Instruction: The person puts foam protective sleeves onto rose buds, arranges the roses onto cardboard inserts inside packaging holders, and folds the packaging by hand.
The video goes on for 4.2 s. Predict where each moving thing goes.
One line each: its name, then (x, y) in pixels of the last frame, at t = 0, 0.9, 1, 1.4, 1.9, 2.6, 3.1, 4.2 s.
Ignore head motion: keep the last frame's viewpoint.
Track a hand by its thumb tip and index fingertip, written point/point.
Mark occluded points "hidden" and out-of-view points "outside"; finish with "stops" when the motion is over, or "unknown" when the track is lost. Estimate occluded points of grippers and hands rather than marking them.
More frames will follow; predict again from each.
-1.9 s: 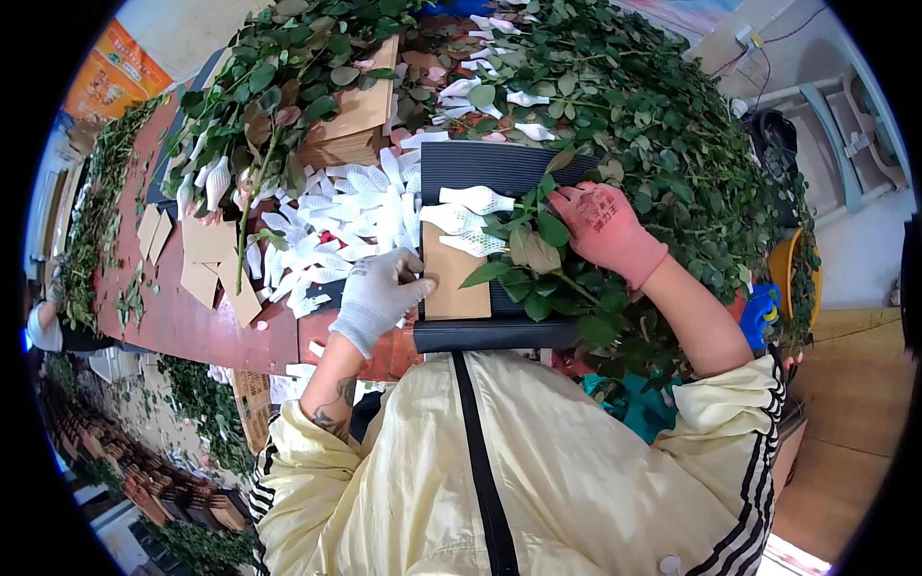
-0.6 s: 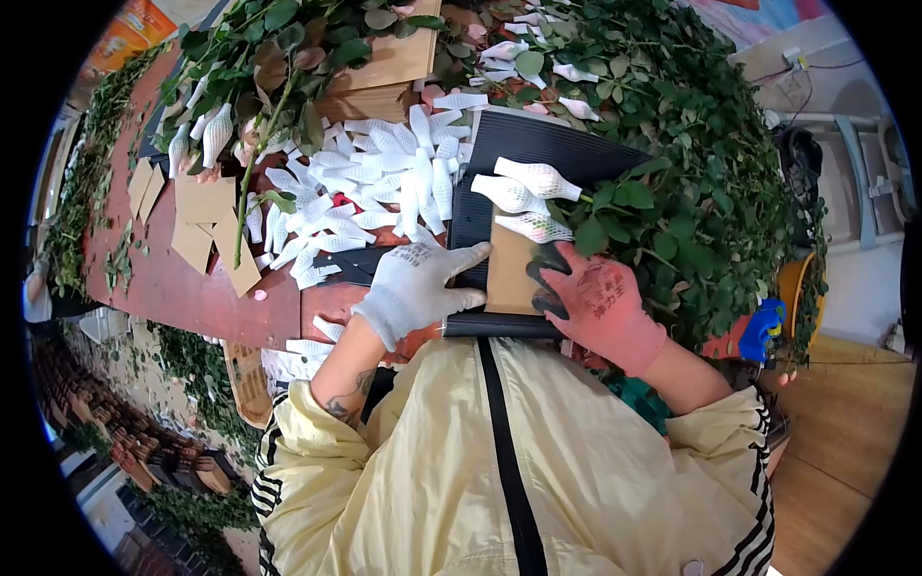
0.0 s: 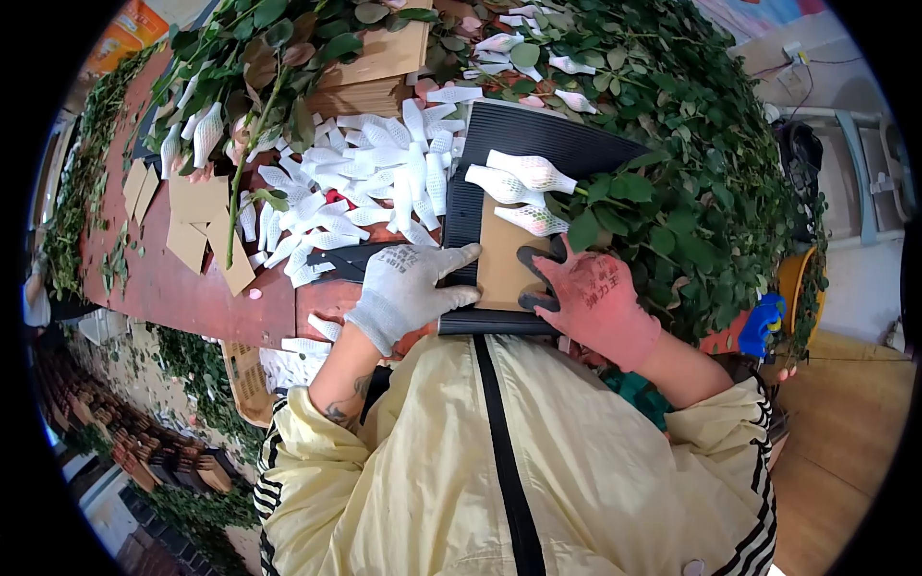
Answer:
brown cardboard insert: (509, 261) (518, 249) (523, 252) (523, 255) (534, 248) stops
pink rose with leafy stem: (539, 220) (539, 220) (539, 220) (539, 220) (535, 228) (504, 296) stops
white foam net sleeve: (532, 219) (532, 219) (532, 219) (532, 219) (524, 226) (495, 294) (493, 297) hidden
left hand: (472, 294)/(471, 248) (503, 346)/(507, 288) (502, 340)/(507, 287) (491, 329)/(498, 274) (470, 316)/(474, 293) (456, 285)/(478, 283) (470, 308)/(466, 285) (463, 277)/(487, 276)
right hand: (539, 304)/(538, 257) (543, 313)/(540, 267) (567, 309)/(567, 267) (588, 270)/(603, 222) (573, 290)/(581, 244) (545, 314)/(535, 285) (543, 318)/(532, 282) (555, 313)/(548, 289)

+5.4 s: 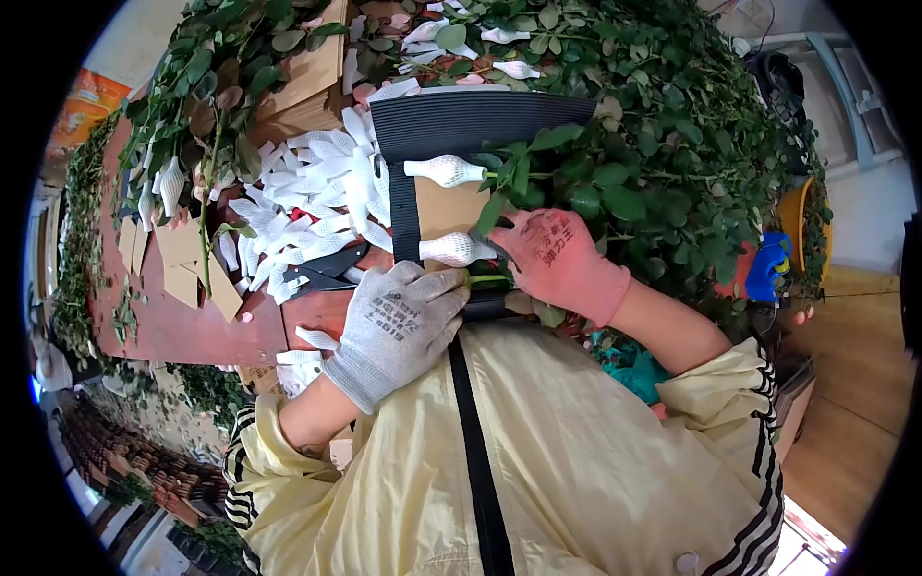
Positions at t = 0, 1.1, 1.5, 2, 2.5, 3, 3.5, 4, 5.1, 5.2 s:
pink rose with leafy stem: (451, 171) (451, 171) (451, 171) (451, 171) (446, 178) (453, 220) (452, 220) (453, 222) (438, 224) (441, 224)
white foam net sleeve: (445, 170) (445, 170) (445, 170) (445, 170) (438, 178) (447, 218) (446, 218) (443, 222) hidden hidden
left hand: (454, 324)/(460, 292) (407, 263)/(402, 253) (429, 262)/(422, 249) (309, 239)/(313, 205) (466, 301)/(460, 247) (457, 299)/(456, 251) (462, 297)/(457, 249) (407, 250)/(404, 208) (442, 298)/(447, 252) (470, 310)/(467, 267)
right hand: (511, 253)/(490, 235) (511, 254)/(501, 243) (503, 252)/(488, 236) (502, 254)/(488, 244) (496, 223)/(487, 186) (511, 239)/(488, 207) (499, 228)/(484, 201) (492, 233)/(480, 205) (491, 233)/(470, 201) (493, 226)/(475, 198)

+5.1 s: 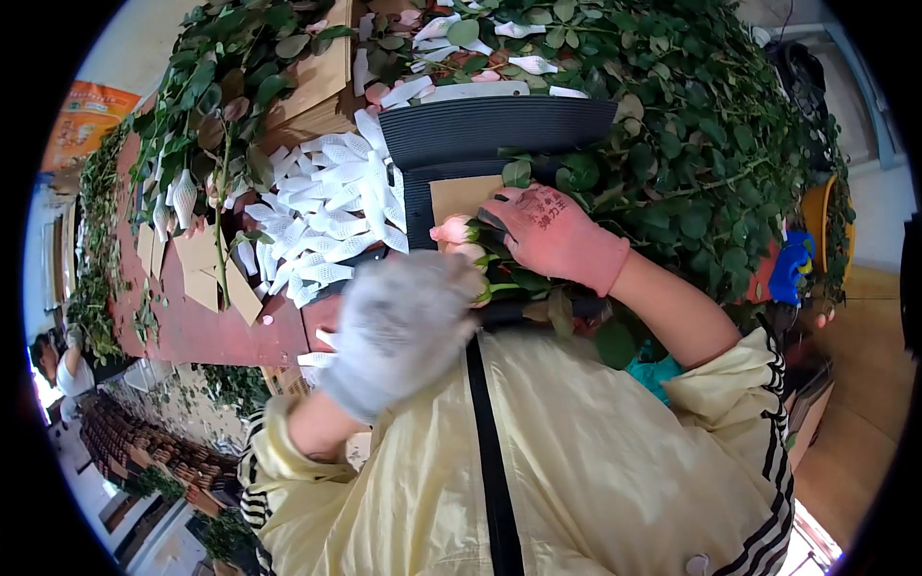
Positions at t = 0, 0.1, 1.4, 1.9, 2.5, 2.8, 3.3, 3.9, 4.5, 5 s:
pink rose with leafy stem: hidden hidden outside (738, 90) (734, 171) (546, 192) outside (466, 201) stops
white foam net sleeve: hidden hidden outside (729, 92) (728, 181) (522, 204) outside (463, 201) stops
left hand: (458, 315)/(462, 270) (487, 323)/(484, 281) (487, 294)/(478, 243) (483, 270)/(470, 246) (493, 304)/(470, 209) (469, 279)/(453, 218) (476, 298)/(454, 227) (506, 319)/(485, 249) (436, 211)/(433, 197) (418, 218)/(414, 210)
right hand: (509, 241)/(487, 208) (511, 234)/(492, 205) outside (763, 114)/(772, 33) (722, 167)/(742, 92) (619, 180)/(585, 143) unknown

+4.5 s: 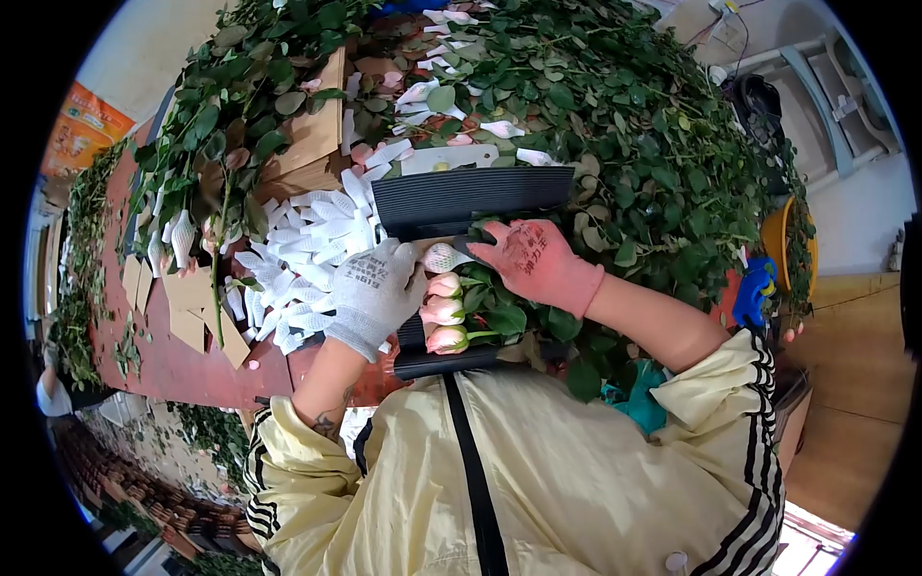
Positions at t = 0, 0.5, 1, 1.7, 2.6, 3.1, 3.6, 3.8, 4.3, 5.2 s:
open pink rose with leafy stem: hidden hidden hidden hidden (426, 79) hidden (496, 212) (492, 212) (505, 242) (598, 234)
white foam net sleeve: hidden hidden hidden hidden (421, 80) hidden (488, 213) (485, 214) (496, 245) (598, 238)
left hand: (419, 267)/(416, 255) (403, 273)/(400, 266) (408, 275)/(405, 265) (467, 315)/(454, 254) (475, 308)/(454, 256) (473, 292)/(454, 249) (458, 291)/(455, 249) (458, 291)/(453, 249) (522, 303)/(506, 213) (603, 303)/(617, 245)
right hand: (496, 261)/(470, 246) (505, 263)/(471, 238) (498, 261)/(474, 241) (494, 262)/(463, 245) (461, 63)/(457, 61) unknown

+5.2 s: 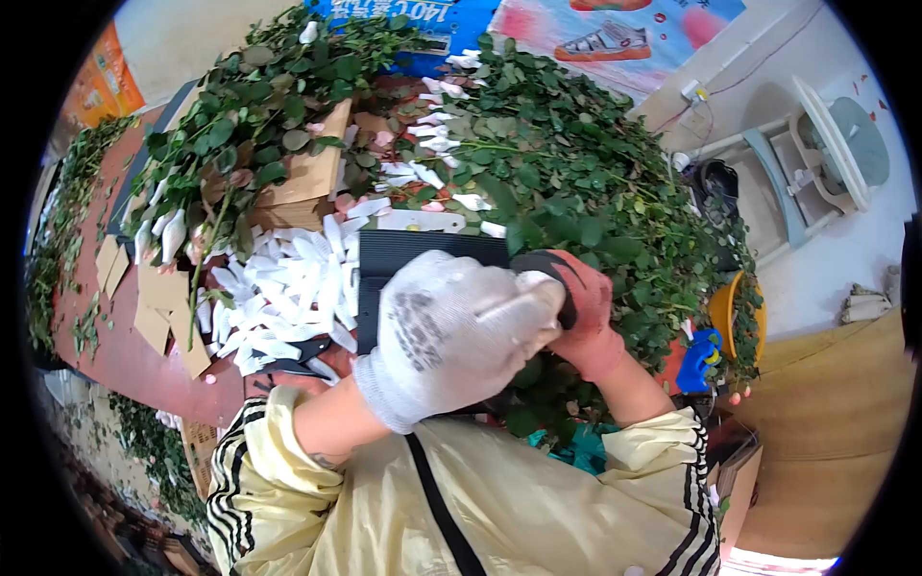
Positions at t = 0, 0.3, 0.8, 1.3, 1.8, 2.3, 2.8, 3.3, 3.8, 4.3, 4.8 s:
open pink rose with leafy stem: (540, 292) (513, 307) (537, 248) hidden hidden hidden hidden hidden hidden hidden hidden
pink rose with leafy stem: hidden hidden hidden hidden hidden hidden hidden hidden hidden (775, 64) (595, 266)
white foam net sleeve: (537, 292) (524, 317) hidden hidden hidden hidden hidden hidden hidden hidden hidden
white foam net sleeve: hidden hidden hidden hidden hidden hidden hidden hidden hidden (773, 63) (590, 276)
small green leafy sprig: hidden hidden hidden hidden hidden hidden hidden hidden hidden (865, 156) (710, 305)
left hand: (536, 338)/(548, 291) (483, 401)/(492, 368) (284, 295)/(267, 249) (459, 422)/(472, 392) (452, 434)/(476, 416) (434, 418)/(450, 395) (417, 387)/(425, 364) (402, 370)/(409, 346) (399, 374)/(412, 351) (413, 345)/(383, 254) (612, 337)/(694, 186)
right hand: (530, 302)/(531, 259) (543, 277)/(548, 243) (566, 252)/(575, 212) (875, 327)/(888, 310) outside/(765, 575) (540, 498)/(540, 483) (499, 155)/(494, 139) (507, 141)/(503, 136) (788, 85)/(797, 80) (715, 106)/(723, 85) (550, 237)/(562, 157)

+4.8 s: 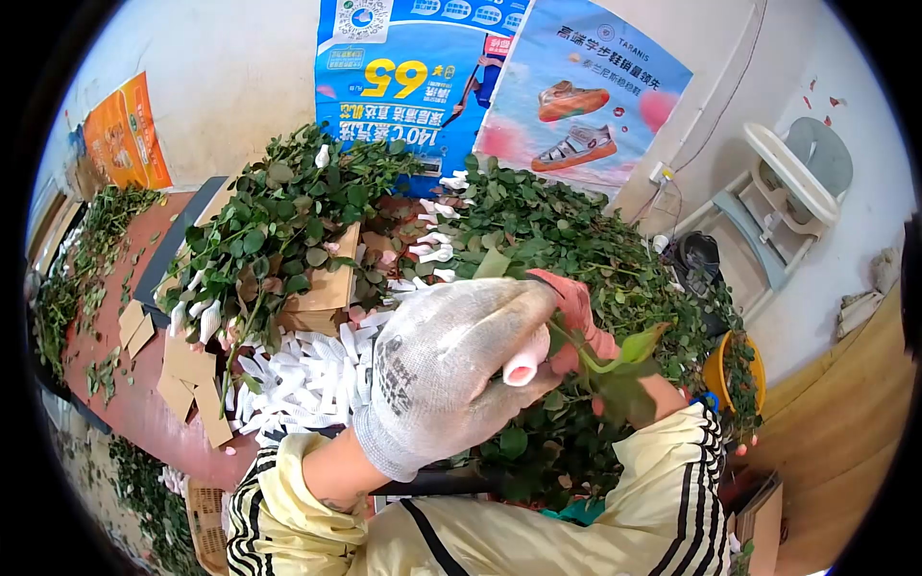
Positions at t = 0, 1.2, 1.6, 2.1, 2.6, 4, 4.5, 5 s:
pink rose with leafy stem: (529, 350) (492, 354) (440, 353) (392, 334) (639, 115) (409, 382) stops
white foam net sleeve: (526, 357) (488, 358) (432, 357) (386, 335) (636, 112) (405, 382) stops
small green leafy sprig: (619, 363) (593, 271) (539, 264) hidden hidden hidden hidden hidden
left hand: (529, 388)/(545, 296) (511, 360)/(508, 316) (477, 348)/(467, 322) (436, 336)/(411, 289) (426, 404)/(413, 345) (417, 428)/(411, 400) (384, 385)/(384, 383) (373, 393)/(374, 392)
right hand: (512, 336)/(511, 278) (587, 272)/(597, 217) (538, 252)/(537, 225) (554, 257)/(576, 212) (620, 170)/(617, 134) (451, 393)/(430, 380) (453, 388)/(432, 371) (445, 386)/(443, 378)

